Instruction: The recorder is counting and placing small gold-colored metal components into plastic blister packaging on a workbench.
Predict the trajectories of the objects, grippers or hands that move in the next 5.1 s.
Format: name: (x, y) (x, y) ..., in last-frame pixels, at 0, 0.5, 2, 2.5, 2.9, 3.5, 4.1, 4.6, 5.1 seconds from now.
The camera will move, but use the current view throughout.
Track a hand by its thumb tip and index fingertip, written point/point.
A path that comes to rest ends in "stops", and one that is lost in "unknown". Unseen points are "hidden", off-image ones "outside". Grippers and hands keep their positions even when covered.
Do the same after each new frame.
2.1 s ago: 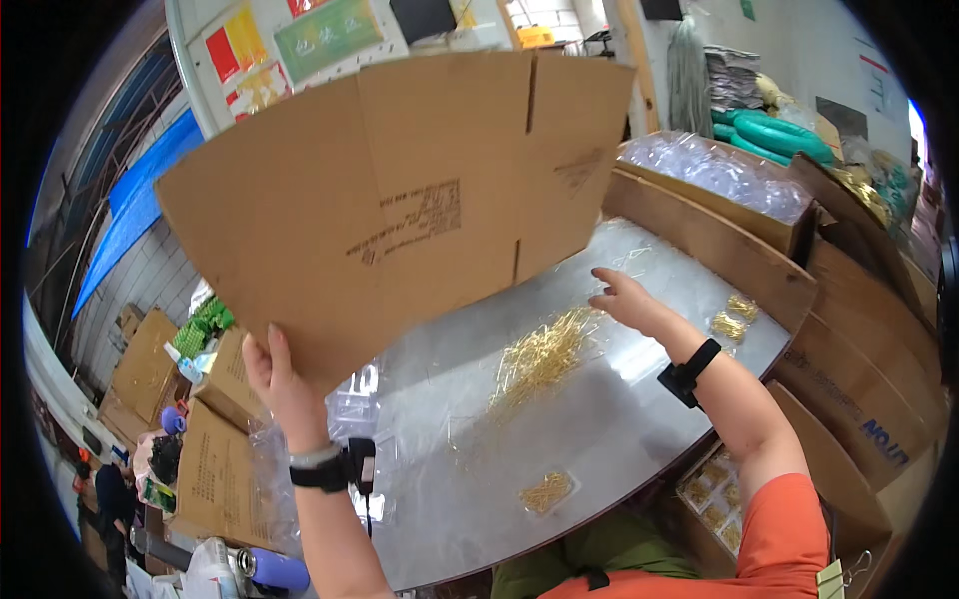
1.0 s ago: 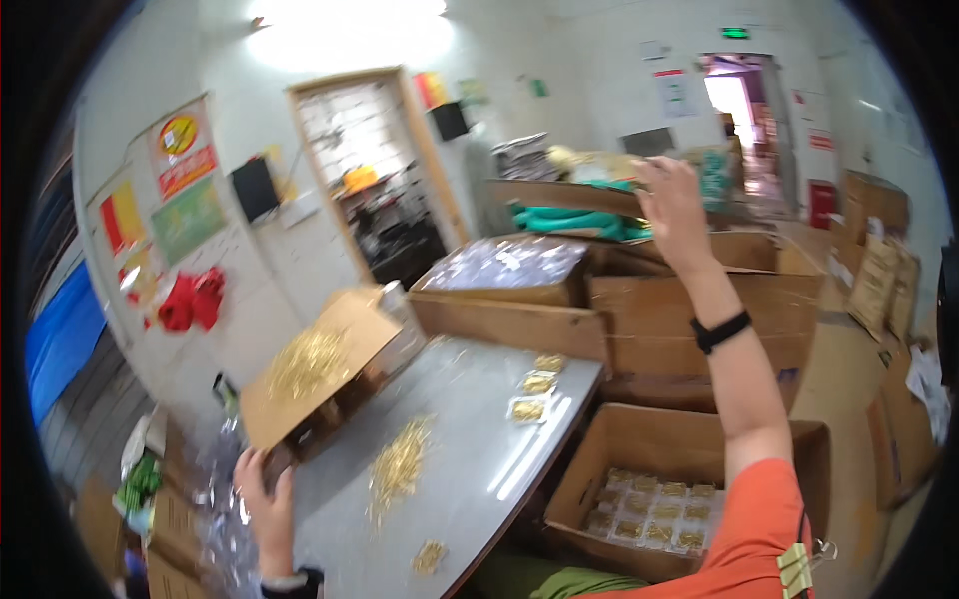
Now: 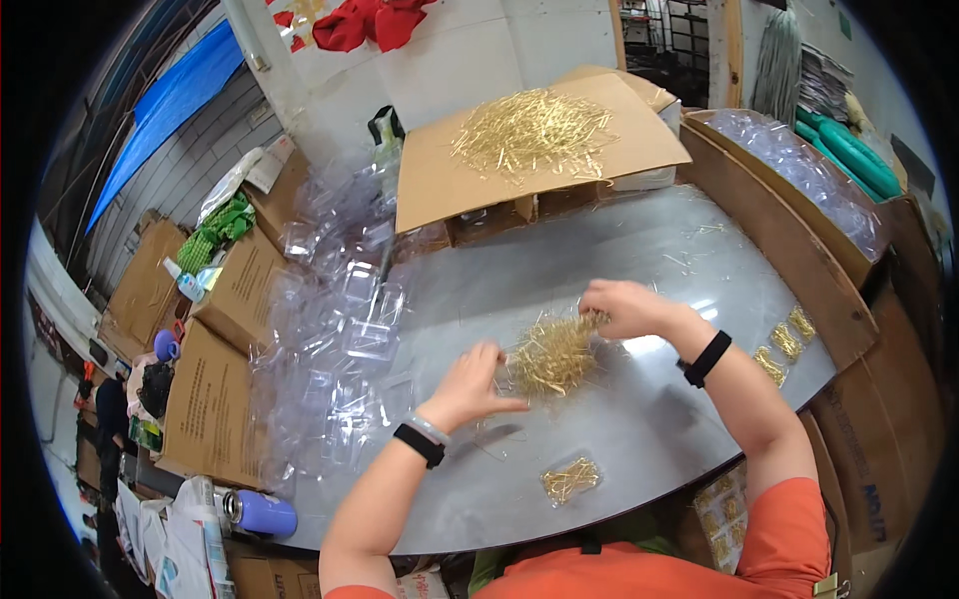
bunch of gold pins: (551, 355) (528, 280) (573, 245) (657, 233) (711, 204) (708, 194) (642, 235) (676, 231) (645, 244)
clear blister tray of gold pins: (571, 479) (571, 479) (571, 479) (571, 479) (570, 485) (571, 481) (647, 461) (712, 437) (729, 434)
left hand: (522, 399)/(505, 363) (496, 293)/(493, 267) (553, 268)/(551, 221) (568, 478)/(572, 418) (566, 527)/(556, 473) (568, 512)/(562, 471) (619, 489)/(658, 458) (693, 463)/(721, 432) (695, 476)/(720, 428)
right hand: (601, 328)/(585, 316) (592, 279)/(560, 260) (603, 241)/(596, 206) (686, 223)/(679, 208) (728, 216)/(727, 202) (712, 212)/(713, 196) (654, 220)/(655, 214) (678, 220)/(678, 213) (653, 238)/(650, 224)

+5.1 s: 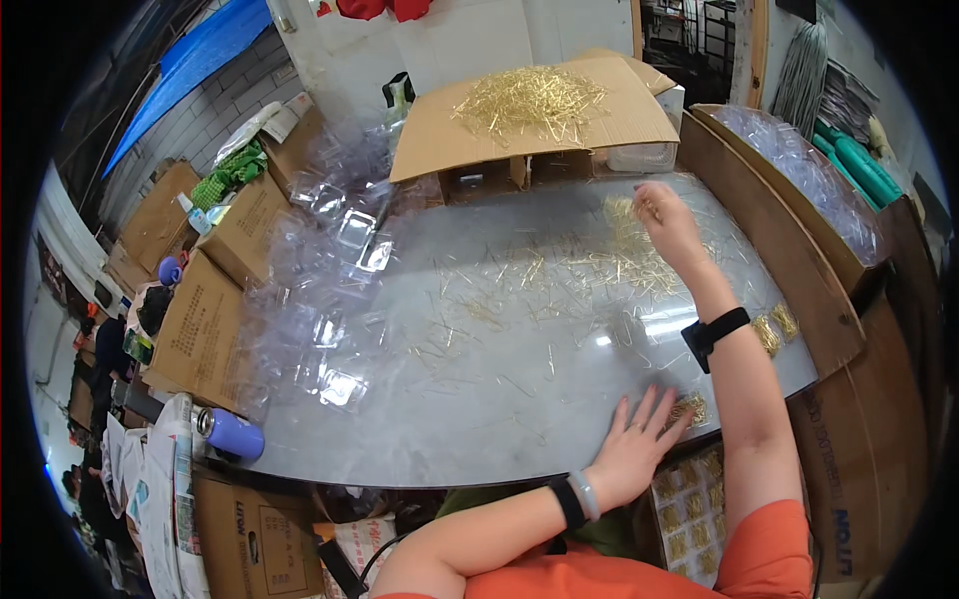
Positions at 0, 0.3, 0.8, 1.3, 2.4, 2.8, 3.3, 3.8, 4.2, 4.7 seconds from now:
bunch of gold pins: (629, 214) (582, 206) (500, 240) (490, 236) (531, 413) (534, 392) (525, 388) (520, 414) (530, 421) (506, 441)
left hand: (654, 456)/(685, 409) (580, 490)/(587, 435) (555, 483)/(544, 425) (564, 490)/(550, 427) (534, 458)/(486, 399) (524, 461)/(493, 405) (540, 461)/(503, 401) (526, 459)/(498, 401) (526, 457)/(499, 402) (506, 461)/(489, 404)
right hand: (638, 209)/(637, 195) (585, 209)/(589, 210) (507, 221)/(506, 224) (489, 210)/(488, 215) (533, 430)/(548, 403) (552, 425)/(541, 396) (549, 428)/(546, 397) (542, 426)/(530, 399) (549, 448)/(572, 393) (525, 463)/(511, 421)

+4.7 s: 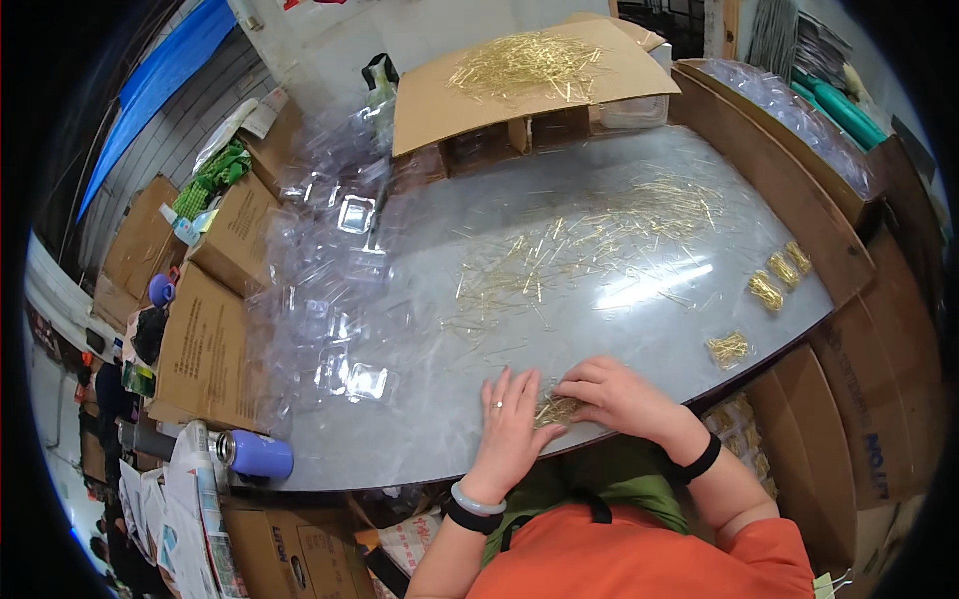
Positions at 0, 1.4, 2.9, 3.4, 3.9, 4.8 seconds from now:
left hand: (558, 430)/(532, 373) (533, 444)/(513, 394) (547, 427)/(537, 380) (556, 428)/(542, 400) (565, 428)/(538, 384) (563, 437)/(545, 386)
right hand: (579, 428)/(558, 386) (562, 436)/(549, 391) (566, 413)/(562, 372) (589, 402)/(583, 379) (589, 387)/(569, 364) (580, 418)/(576, 396)

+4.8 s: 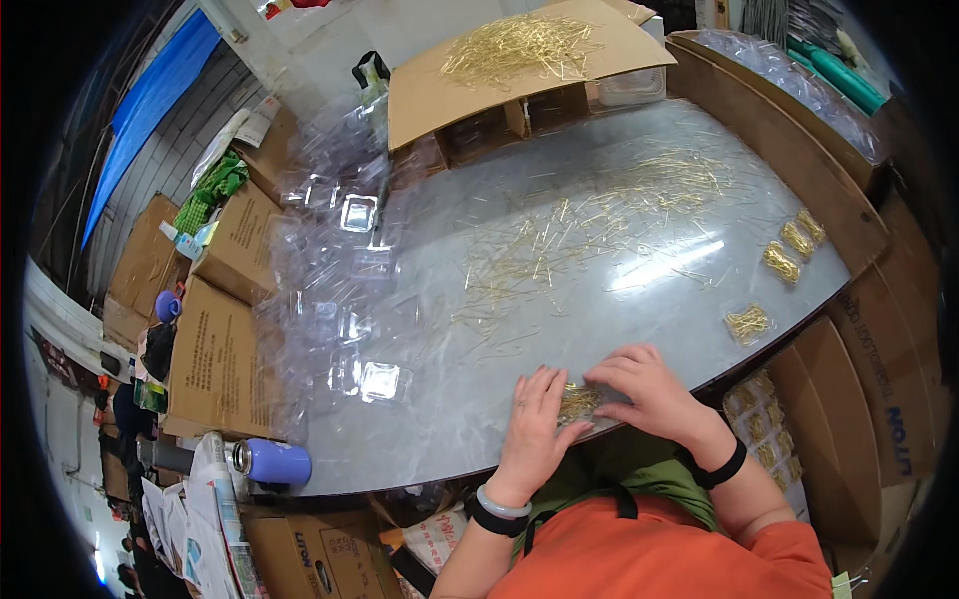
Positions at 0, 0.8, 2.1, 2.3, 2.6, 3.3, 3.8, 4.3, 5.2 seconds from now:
bunch of gold pins: (577, 403) (571, 403) (582, 399) (580, 400) (582, 399) (568, 403) (582, 395) (569, 401) (545, 415)
clear blister tray of gold pins: (746, 323) (746, 323) (746, 323) (746, 323) (746, 323) (746, 323) (746, 323) (701, 332) (513, 442)
left hand: (585, 424)/(563, 372) (579, 426)/(557, 365) (581, 421)/(572, 375) (577, 419)/(567, 380) (575, 421)/(566, 380) (562, 422)/(560, 376) (552, 421)/(564, 380) (545, 423)/(538, 375) (492, 437)/(494, 413)
right hand: (601, 404)/(596, 382) (578, 423)/(579, 372) (604, 417)/(591, 373) (597, 414)/(583, 372) (602, 407)/(587, 364) (577, 416)/(563, 375) (785, 341)/(775, 312) (719, 356)/(721, 346) (574, 411)/(562, 388)

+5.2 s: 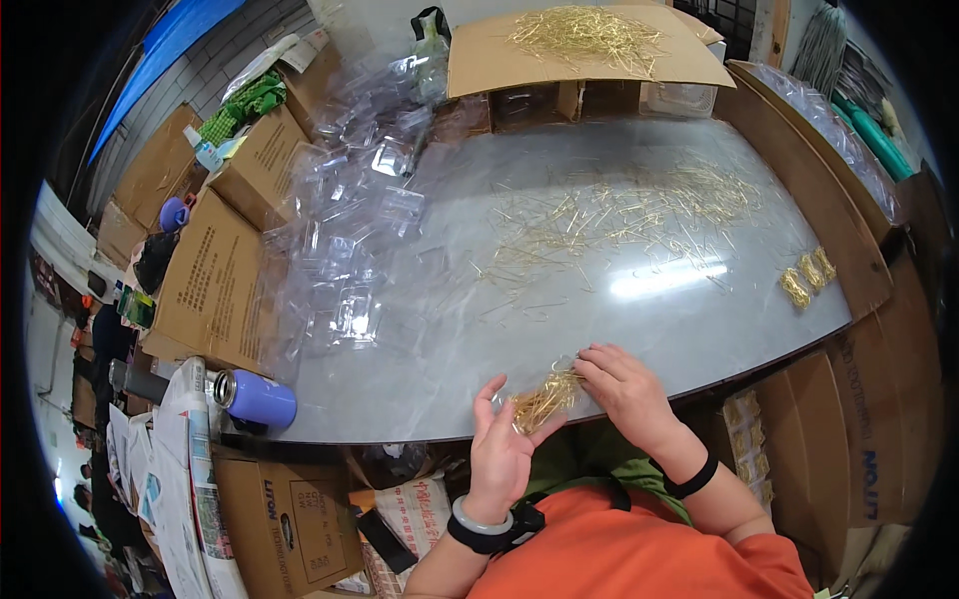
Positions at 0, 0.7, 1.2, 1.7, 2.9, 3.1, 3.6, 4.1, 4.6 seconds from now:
clear blister tray of gold pins: (532, 407) (545, 450) (545, 394) (575, 383) (591, 376) (589, 381) (588, 381) stops
left hand: (505, 402)/(508, 377) (520, 437)/(545, 424) (525, 380)/(524, 353) (573, 409)/(547, 349) (587, 402)/(570, 357) (588, 406)/(573, 363) (588, 405)/(569, 359) stops
right hand: (587, 388)/(580, 362) (573, 439)/(551, 415) (567, 395)/(556, 376) (587, 386)/(571, 332) (617, 372)/(612, 352) (614, 371)/(611, 349) (592, 400)/(599, 361) (571, 410)/(590, 356) (573, 404)/(588, 364)

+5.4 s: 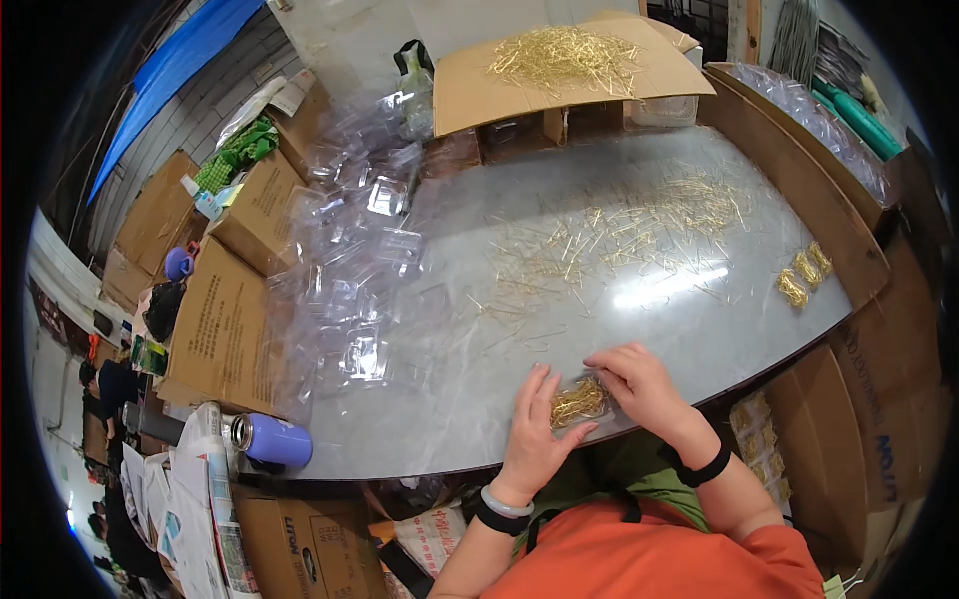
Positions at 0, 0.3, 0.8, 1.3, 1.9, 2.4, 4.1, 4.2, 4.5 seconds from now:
clear blister tray of gold pins: (578, 401) (587, 395) (587, 395) (592, 394) (594, 390) (592, 391) (605, 387) stops
left hand: (591, 424)/(557, 377) (582, 429)/(546, 390) (581, 421)/(567, 385) (605, 416)/(579, 374) (603, 417)/(580, 380) (579, 413)/(576, 387) (595, 417)/(583, 373) (597, 415)/(586, 372) (592, 415)/(588, 386)
right hand: (603, 374)/(595, 357) (619, 401)/(624, 387) (596, 428)/(604, 419) (597, 348)/(600, 328) (616, 394)/(613, 378) (597, 419)/(601, 370) (635, 382)/(625, 353) (633, 384)/(624, 356) (621, 387)/(618, 366)

